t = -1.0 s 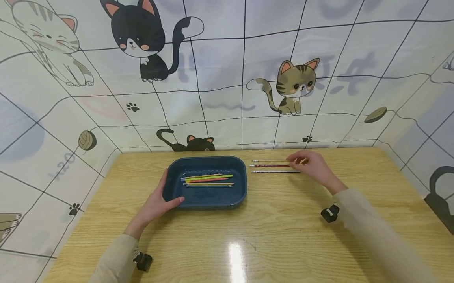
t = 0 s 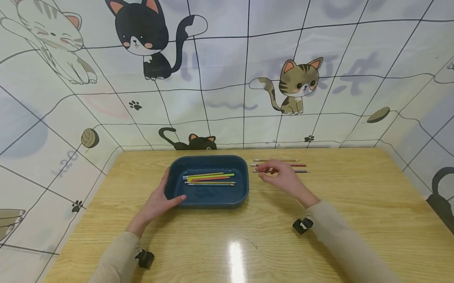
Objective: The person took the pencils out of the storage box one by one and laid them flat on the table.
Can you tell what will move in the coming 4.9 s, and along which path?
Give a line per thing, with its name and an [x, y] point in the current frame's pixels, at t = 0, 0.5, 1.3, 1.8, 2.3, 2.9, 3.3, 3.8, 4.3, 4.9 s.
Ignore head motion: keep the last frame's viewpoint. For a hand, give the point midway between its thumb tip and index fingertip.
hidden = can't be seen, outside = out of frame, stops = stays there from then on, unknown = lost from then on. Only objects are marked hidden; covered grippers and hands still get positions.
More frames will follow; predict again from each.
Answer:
teal pencil: [212, 185] [212, 185] [212, 185] [212, 185] [211, 185] [212, 188] [212, 190] [211, 184] [210, 182] [213, 174]
right hand: [260, 173] [242, 177] [220, 184] [215, 185] [214, 186] [214, 189] [215, 190] [213, 185] [212, 183] [217, 175]

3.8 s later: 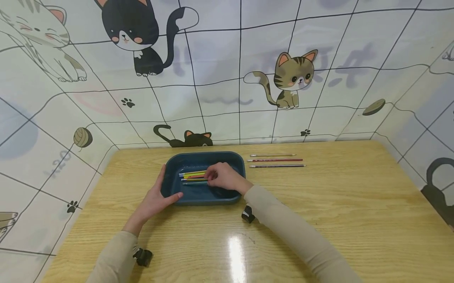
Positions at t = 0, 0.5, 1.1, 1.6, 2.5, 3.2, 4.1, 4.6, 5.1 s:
teal pencil: [207, 181] [207, 179] [209, 170] [217, 167] [251, 172] [277, 176] [276, 172] stops
right hand: [209, 182] [209, 179] [214, 171] [223, 168] [259, 173] [285, 177] [282, 173] stops

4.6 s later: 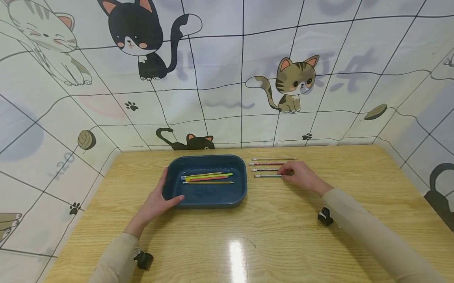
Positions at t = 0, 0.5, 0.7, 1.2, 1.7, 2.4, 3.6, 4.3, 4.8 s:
right hand: [283, 176] [284, 176] [284, 175] [276, 172] [266, 170] [242, 172] [215, 180] [214, 184] [217, 183]

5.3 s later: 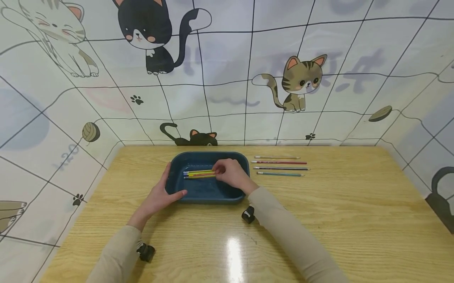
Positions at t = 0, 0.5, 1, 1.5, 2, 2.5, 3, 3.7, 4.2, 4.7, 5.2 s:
golden yellow pencil with white eraser: [211, 175] [210, 173] [208, 170] [214, 166] [240, 163] [267, 164] [288, 170] [288, 180] stops
right hand: [217, 174] [216, 172] [216, 168] [226, 165] [251, 162] [281, 163] [300, 170] [302, 179] stops

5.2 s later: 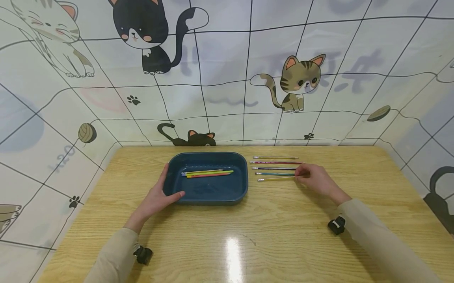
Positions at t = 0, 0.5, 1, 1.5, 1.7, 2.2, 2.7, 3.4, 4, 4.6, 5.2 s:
right hand: [299, 177] [297, 179] [295, 180] [294, 181] [294, 180] [296, 179] [295, 181] [289, 174] [278, 169] [258, 169] [236, 174]

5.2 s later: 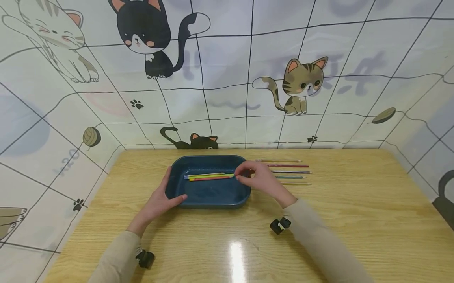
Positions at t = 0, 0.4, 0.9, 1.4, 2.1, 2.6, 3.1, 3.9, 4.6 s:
coral red pencil with yellow end: [211, 178] [211, 178] [211, 178] [211, 178] [211, 178] [209, 180] [209, 182] [206, 179] [208, 168]
right hand: [239, 178] [231, 177] [222, 175] [217, 178] [220, 179] [220, 182] [219, 184] [216, 176] [221, 164]

